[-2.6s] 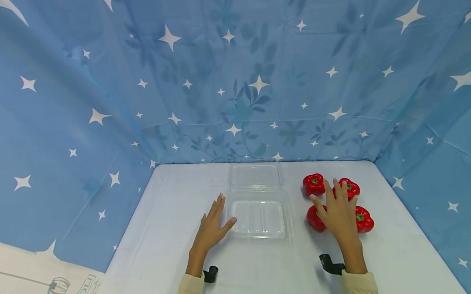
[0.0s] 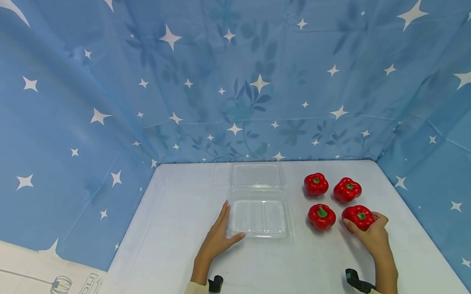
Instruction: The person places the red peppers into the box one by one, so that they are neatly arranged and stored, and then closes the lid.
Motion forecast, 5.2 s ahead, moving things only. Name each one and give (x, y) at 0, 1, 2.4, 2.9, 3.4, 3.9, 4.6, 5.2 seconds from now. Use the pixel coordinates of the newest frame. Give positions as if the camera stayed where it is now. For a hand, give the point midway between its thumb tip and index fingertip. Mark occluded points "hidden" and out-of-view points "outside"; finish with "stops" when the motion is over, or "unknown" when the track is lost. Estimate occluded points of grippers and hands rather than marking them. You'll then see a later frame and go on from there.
red bell pepper: (358, 218) (363, 218) (370, 204) (360, 197) (335, 190) (302, 191) (273, 196) (261, 201)
right hand: (368, 218) (373, 217) (378, 203) (369, 197) (343, 190) (312, 191) (277, 196) (266, 199)

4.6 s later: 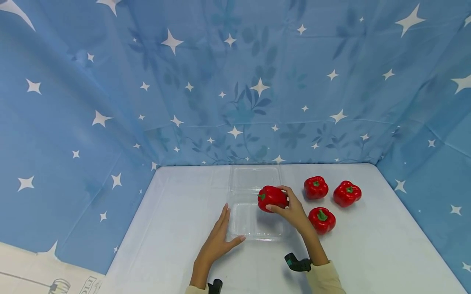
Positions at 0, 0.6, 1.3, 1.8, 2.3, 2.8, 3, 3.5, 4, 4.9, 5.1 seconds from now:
red bell pepper: (273, 198) (261, 203) (254, 206) (252, 205) (250, 206) (248, 207) (248, 207) (247, 207) stops
right hand: (277, 198) (266, 201) (260, 205) (258, 205) (258, 206) (257, 207) stops

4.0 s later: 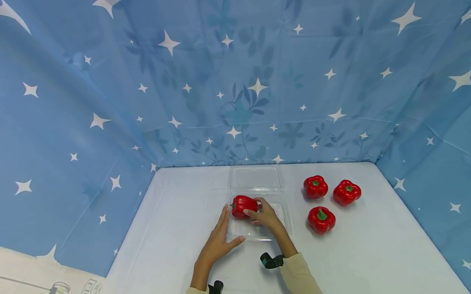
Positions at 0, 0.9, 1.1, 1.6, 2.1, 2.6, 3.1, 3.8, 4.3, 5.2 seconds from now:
right hand: (252, 206) (253, 207) (253, 207) (253, 207) (253, 207) (253, 207) (257, 207) (260, 208) (262, 205) (285, 187)

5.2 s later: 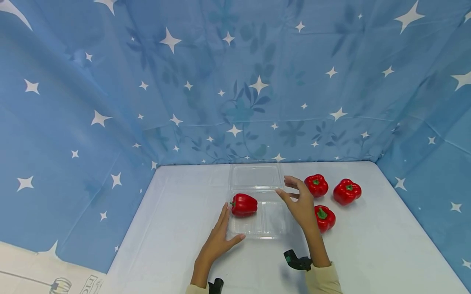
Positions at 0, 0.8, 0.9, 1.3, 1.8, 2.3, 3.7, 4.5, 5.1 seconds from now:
right hand: (285, 185) (319, 186) (323, 188) (330, 197) (328, 206) (327, 212) unknown

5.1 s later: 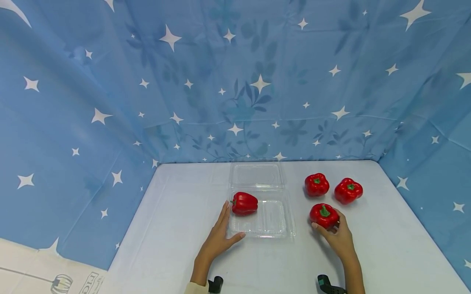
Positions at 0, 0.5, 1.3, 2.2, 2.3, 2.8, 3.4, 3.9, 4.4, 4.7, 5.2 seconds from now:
red bell pepper: (324, 216) (324, 215) (318, 212) (303, 197) (301, 196) (287, 193) (275, 197) (277, 199) (276, 201) stops
right hand: (329, 218) (328, 215) (324, 210) (309, 198) (307, 196) (294, 194) (280, 197) (281, 200) (279, 201) stops

